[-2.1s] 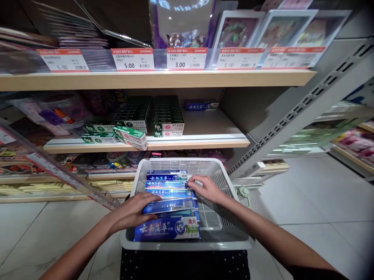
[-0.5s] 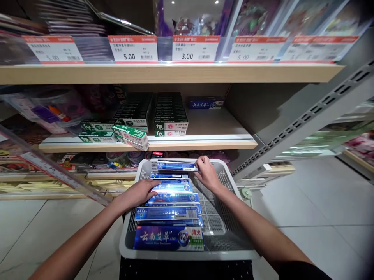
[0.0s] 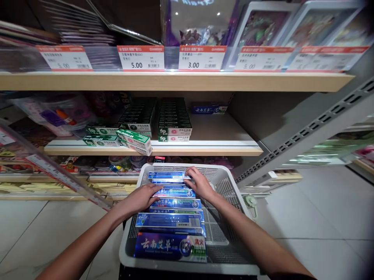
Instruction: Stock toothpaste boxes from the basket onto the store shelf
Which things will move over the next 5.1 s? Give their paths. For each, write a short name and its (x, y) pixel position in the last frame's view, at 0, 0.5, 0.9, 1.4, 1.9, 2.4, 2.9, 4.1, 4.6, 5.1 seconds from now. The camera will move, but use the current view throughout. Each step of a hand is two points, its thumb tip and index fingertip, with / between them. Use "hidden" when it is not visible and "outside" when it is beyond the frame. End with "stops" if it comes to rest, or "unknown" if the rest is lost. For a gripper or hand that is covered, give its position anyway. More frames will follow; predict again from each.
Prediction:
blue toothpaste box: (169, 221) (169, 221) (170, 218) (168, 209) (171, 211) (176, 208) stops
blue toothpaste box: (209, 110) (209, 110) (209, 110) (209, 110) (209, 110) (209, 108) (212, 115) (176, 169) (164, 175) (167, 174)
left hand: (159, 197)/(165, 187) (154, 194)/(159, 183) (155, 227)/(161, 205) (149, 216)/(155, 207) (154, 274)/(162, 213) unknown
right hand: (186, 180)/(186, 177) (199, 177)/(194, 178) (204, 200)/(186, 200) (203, 211)/(202, 197) (183, 251)/(179, 217) (204, 111)/(205, 104) (208, 118)/(212, 111) (183, 180)/(176, 164) (168, 184)/(162, 172) (142, 146)/(131, 133)

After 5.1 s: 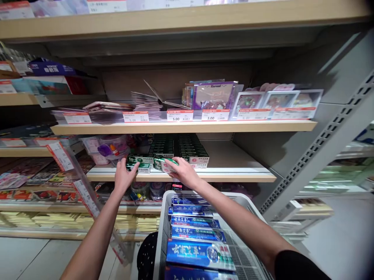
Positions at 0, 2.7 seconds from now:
left hand: (138, 163)/(130, 158) (242, 214)/(229, 202)
right hand: (171, 172)/(164, 161) (287, 224)/(266, 214)

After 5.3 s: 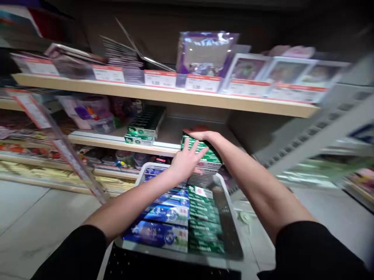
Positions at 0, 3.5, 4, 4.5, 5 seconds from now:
stack of green toothpaste boxes: hidden (155, 121) (158, 123) (166, 135) (217, 176)
left hand: (201, 173)/(208, 149) (150, 124)/(144, 109) (150, 125)/(146, 111) (159, 142)/(155, 125) (222, 211)/(213, 173)
right hand: (183, 130)/(189, 135) (159, 107)/(160, 102) unknown

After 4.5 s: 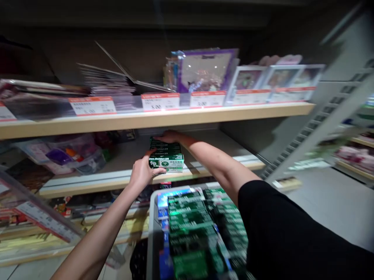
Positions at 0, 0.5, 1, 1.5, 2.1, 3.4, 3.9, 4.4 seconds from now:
stack of green toothpaste boxes: (166, 155) (239, 190) (239, 216) (235, 223) (232, 209) stops
green and white toothpaste box: hidden hidden hidden outside (263, 253) (227, 225) (232, 212) (239, 217)
left hand: (166, 169)/(156, 150) (292, 254)/(258, 202) (276, 273)/(266, 233) outside/(269, 268) outside/(246, 248) (217, 216)/(214, 207) (235, 220)/(245, 204) (250, 230)/(245, 205)
right hand: (151, 138)/(161, 140) (224, 173)/(227, 172) (224, 205)/(218, 197) (236, 197)/(230, 200) (304, 226)/(281, 209) (238, 188)/(227, 187) unknown

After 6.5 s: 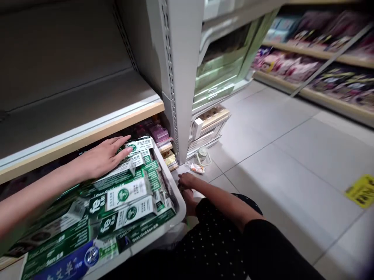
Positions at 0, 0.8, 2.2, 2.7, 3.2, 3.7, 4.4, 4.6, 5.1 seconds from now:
green and white toothpaste box: hidden (47, 231) (47, 231) (47, 231) (47, 231) (40, 238) (40, 236) (13, 253) outside
left hand: (131, 152)/(130, 136) outside outside outside outside outside outside outside outside
right hand: (184, 184)/(182, 182) outside outside outside outside (8, 254)/(11, 243) (41, 256)/(38, 241) (4, 273)/(6, 258) outside

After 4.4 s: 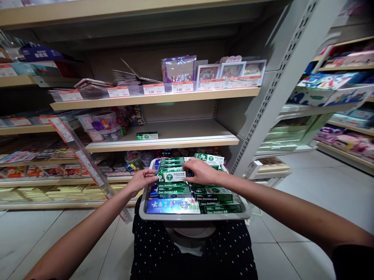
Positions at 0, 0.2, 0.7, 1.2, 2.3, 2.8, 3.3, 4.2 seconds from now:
green and white toothpaste box: (172, 177) (168, 176) (147, 145) (147, 139) stops
left hand: (160, 178)/(158, 173) (156, 175)/(154, 170) (137, 143)/(134, 139) (138, 140)/(136, 137) (140, 138)/(135, 133) (139, 148)/(137, 145) (162, 178)/(160, 169) (161, 172)/(161, 172)
right hand: (184, 180)/(185, 174) (182, 175)/(182, 171) (157, 145)/(158, 140) (157, 140)/(158, 137) (156, 136)/(158, 134) (169, 145)/(168, 143) (186, 175)/(182, 166) (185, 173)/(187, 168)

